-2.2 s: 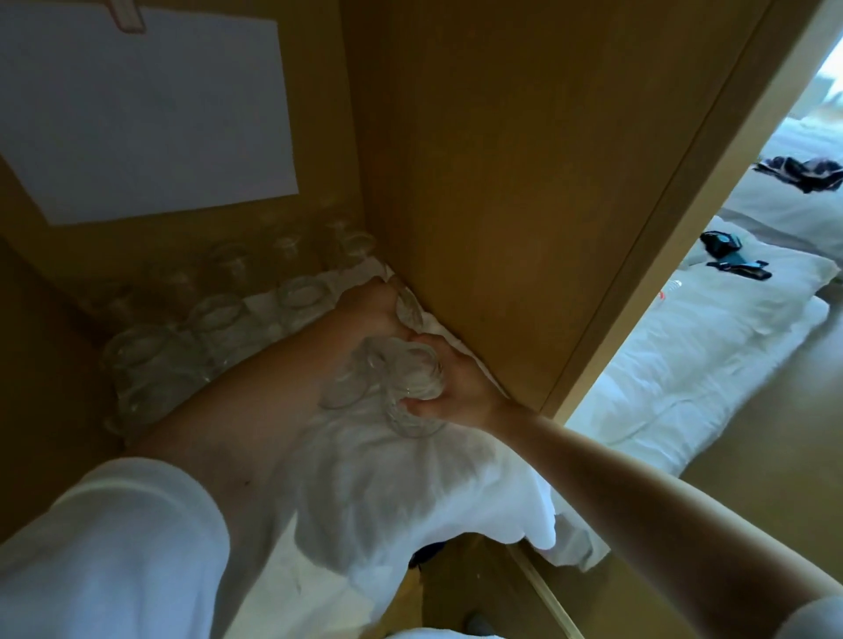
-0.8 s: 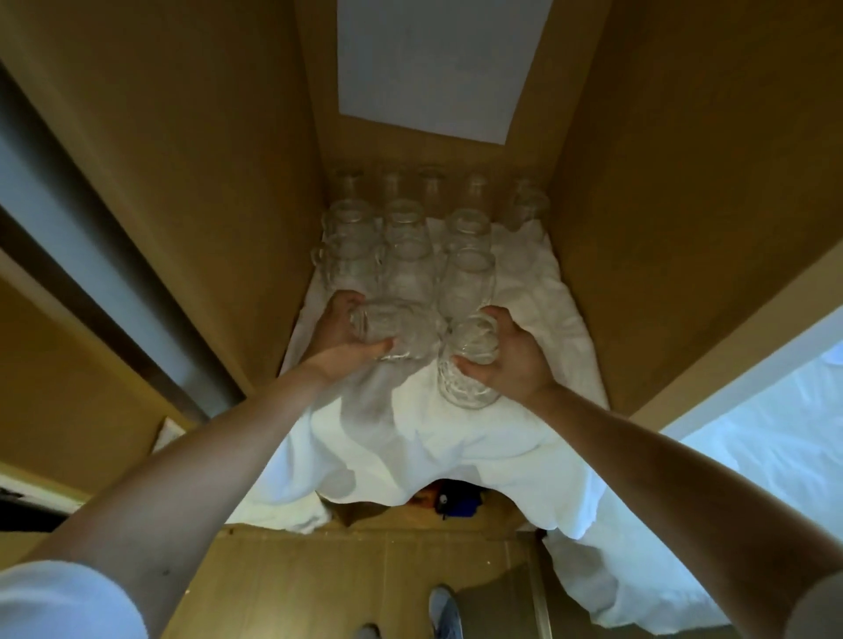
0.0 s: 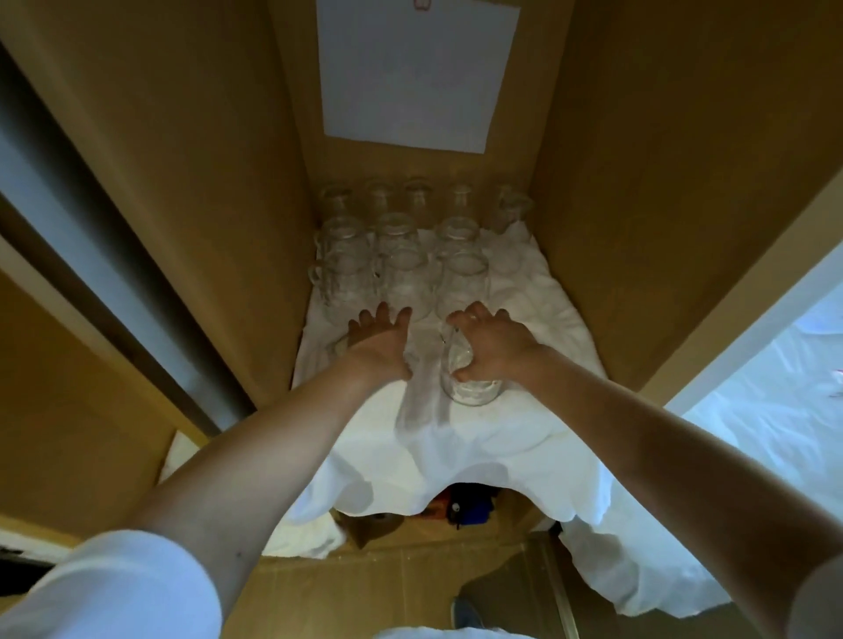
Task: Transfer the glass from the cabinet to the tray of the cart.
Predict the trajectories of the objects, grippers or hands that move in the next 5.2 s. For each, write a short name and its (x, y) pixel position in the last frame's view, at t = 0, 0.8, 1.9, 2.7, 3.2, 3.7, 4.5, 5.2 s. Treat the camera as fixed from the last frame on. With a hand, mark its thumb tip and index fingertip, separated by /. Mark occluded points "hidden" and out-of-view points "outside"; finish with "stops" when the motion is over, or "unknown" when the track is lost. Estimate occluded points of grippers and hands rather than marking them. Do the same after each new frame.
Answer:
clear glass mug: (375, 345) (396, 339) (402, 359) (403, 350) (399, 344) (404, 351) outside outside
clear glass mug: (470, 368) (474, 362) (518, 331) (489, 342) (471, 346) (475, 355) outside outside
left hand: (411, 370)/(406, 305) (415, 357)/(369, 287) (492, 357)/(522, 288) (445, 348)/(430, 276) (424, 352)/(417, 290) (418, 374)/(430, 315) outside outside
right hand: (454, 376)/(448, 317) (462, 378)/(457, 322) (535, 344)/(553, 296) (478, 353)/(507, 299) (446, 350)/(482, 286) (451, 372)/(478, 312) outside outside

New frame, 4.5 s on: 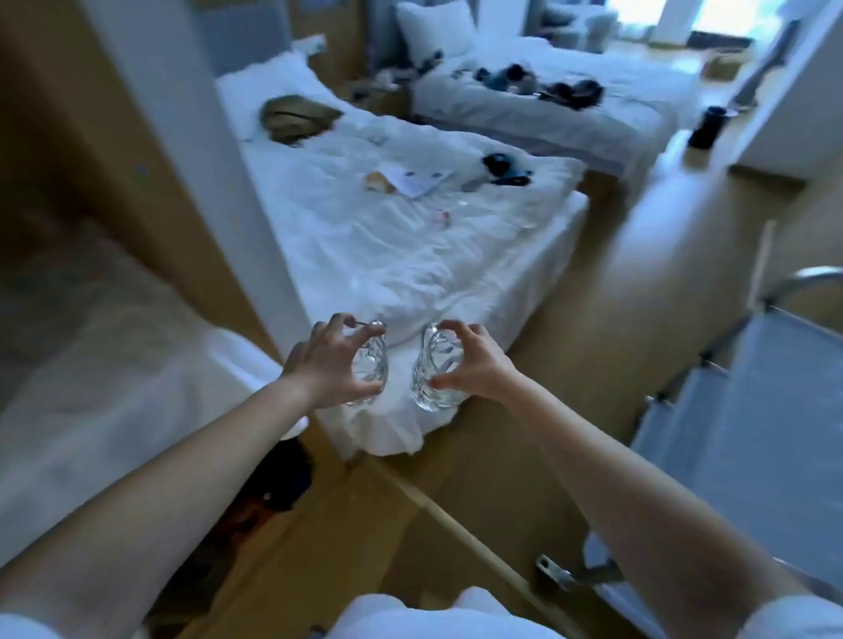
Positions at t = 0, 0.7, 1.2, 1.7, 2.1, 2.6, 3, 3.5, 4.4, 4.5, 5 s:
clear glass mug: (365, 361) (650, 329) (762, 304) outside outside outside outside outside outside outside outside
clear glass mug: (440, 366) (705, 369) (790, 376) outside outside outside outside outside outside outside hidden
left hand: (382, 386)/(384, 328) (652, 349)/(687, 321) (753, 321)/(806, 311) (835, 322)/outside outside outside (837, 321)/outside outside outside outside outside
right hand: (426, 382)/(436, 325) (685, 360)/(732, 346) (767, 357)/(826, 373) (831, 340)/outside (838, 331)/outside outside outside outside outside outside outside

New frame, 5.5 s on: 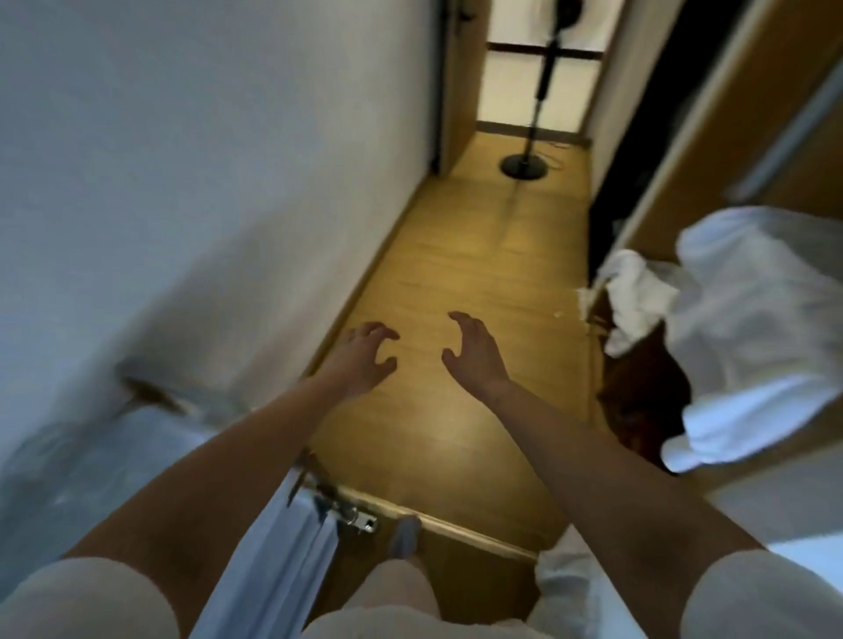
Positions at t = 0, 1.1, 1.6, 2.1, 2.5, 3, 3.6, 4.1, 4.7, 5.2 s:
left hand: (395, 357)/(395, 332) (811, 219)/(833, 214) outside outside outside outside outside outside outside outside
right hand: (445, 351)/(452, 314) outside outside outside outside outside outside outside outside outside

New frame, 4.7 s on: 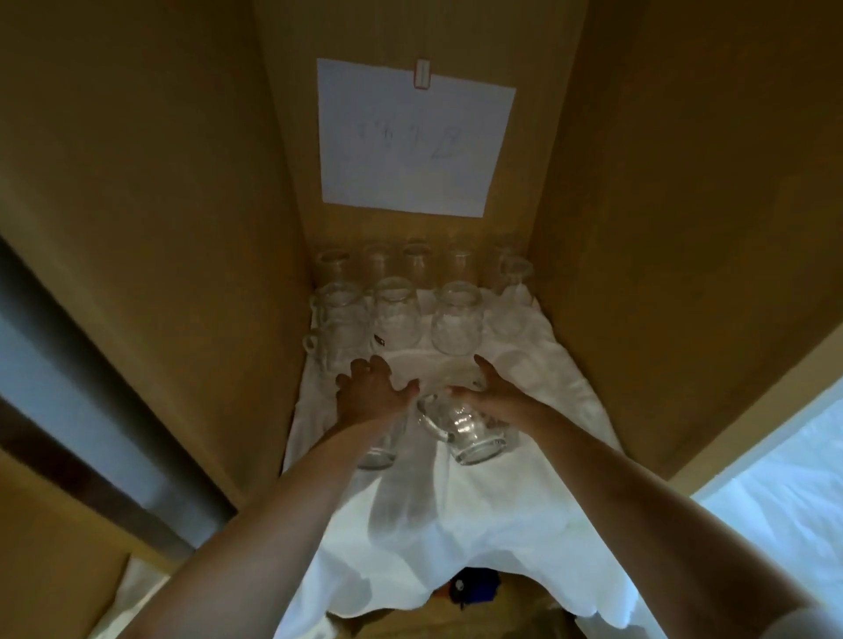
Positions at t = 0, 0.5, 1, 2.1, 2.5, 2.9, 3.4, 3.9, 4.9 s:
clear glass mug: (375, 430) (371, 434) (385, 434) (433, 387) (430, 388) (427, 391) (428, 398) (555, 569) outside
clear glass mug: (469, 426) (467, 422) (477, 405) (498, 364) (497, 373) (494, 377) (508, 397) (656, 609) hidden
left hand: (415, 381)/(379, 367) (419, 387)/(378, 368) (427, 391)/(369, 356) (449, 398)/(441, 326) (456, 404)/(447, 323) (456, 394)/(436, 328) (452, 417)/(433, 344) (581, 626)/(588, 496) unknown
right hand: (443, 386)/(475, 353) (438, 386)/(449, 357) (449, 371)/(458, 336) (476, 368)/(525, 337) (479, 374)/(535, 322) (473, 372)/(502, 310) (470, 417)/(521, 362) (625, 625)/(669, 533) unknown

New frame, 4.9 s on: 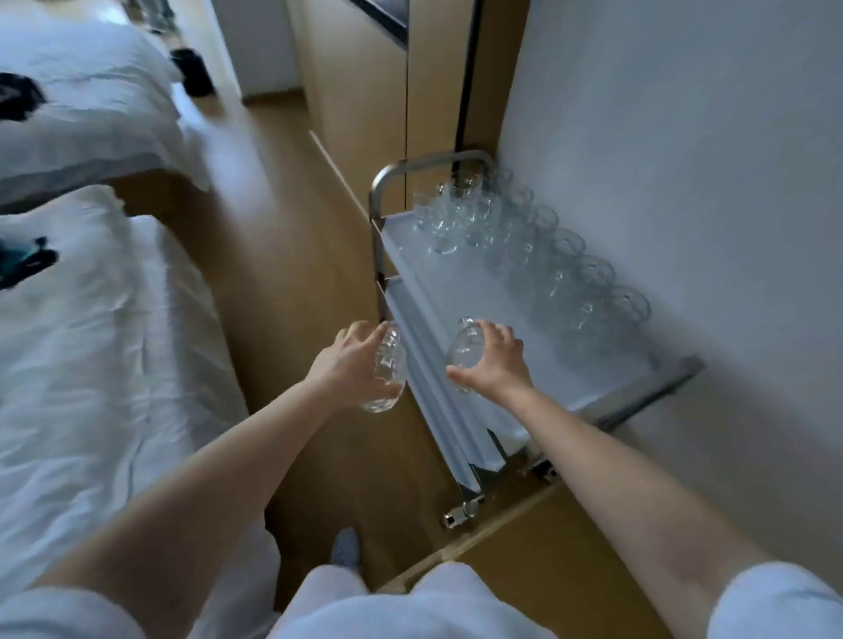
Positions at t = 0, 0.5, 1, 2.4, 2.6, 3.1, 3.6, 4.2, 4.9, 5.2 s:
clear glass mug: (383, 368) (411, 288) (451, 252) (467, 234) (470, 234) (472, 232) (466, 227) hidden hidden hidden
clear glass mug: (469, 354) (470, 327) (479, 273) (486, 257) (488, 257) (488, 258) (486, 255) hidden hidden hidden
left hand: (402, 385)/(387, 316) (421, 302)/(431, 251) (458, 270)/(464, 233) (459, 255)/(482, 217) (466, 253)/(481, 214) (470, 253)/(482, 209) (459, 249)/(487, 208) (575, 498)/(646, 493) unknown
right hand: (449, 367)/(477, 323) (450, 333)/(480, 306) (458, 281)/(488, 260) (464, 258)/(519, 263) (466, 258)/(520, 263) (466, 258)/(519, 263) (487, 273)/(545, 278) (566, 548)/(677, 636) unknown

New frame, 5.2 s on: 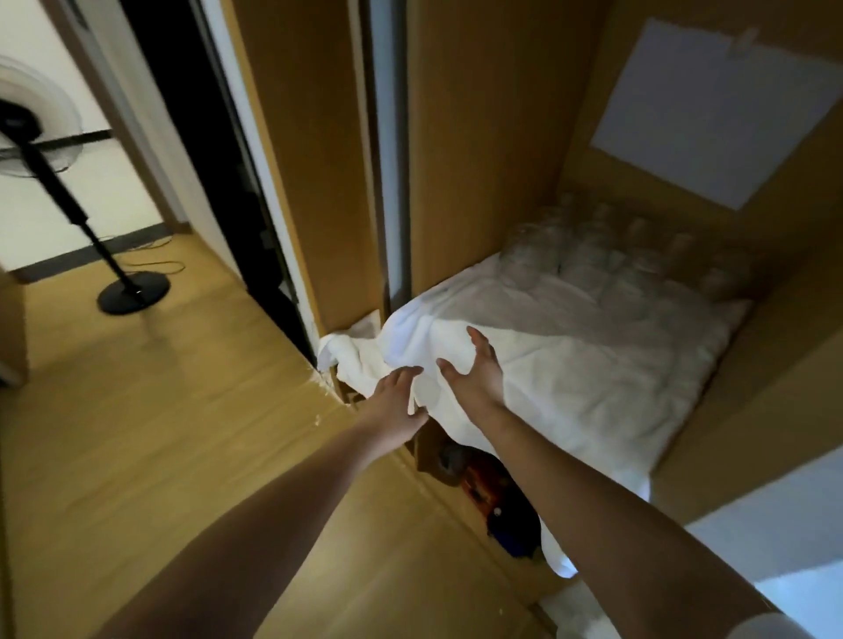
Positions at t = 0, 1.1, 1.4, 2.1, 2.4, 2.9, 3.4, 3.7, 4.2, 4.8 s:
clear glass mug: (523, 256) (530, 256) (531, 261) (529, 242) (520, 253) (511, 269) (500, 275) (501, 277) (491, 286) (537, 278)
clear glass mug: (635, 282) (633, 281) (631, 289) (637, 289) (620, 294) (598, 306) (594, 303) (590, 303) (568, 300) (614, 293)
left hand: (426, 404)/(421, 363) (558, 248)/(547, 227) (550, 261)/(547, 234) (546, 254)/(541, 237) (537, 270)/(535, 246) (506, 318)/(516, 276) (505, 292)/(494, 254) (517, 270)/(507, 237) (534, 292)/(521, 252) (548, 294)/(544, 273)
right hand: (440, 354)/(470, 324) (620, 259)/(643, 248) (615, 267)/(648, 252) (604, 282)/(640, 269) (585, 289)/(615, 275) (553, 320)/(573, 302) (569, 311)/(582, 296) (601, 284)/(628, 277) (560, 268)/(612, 278) (582, 283)/(630, 281)

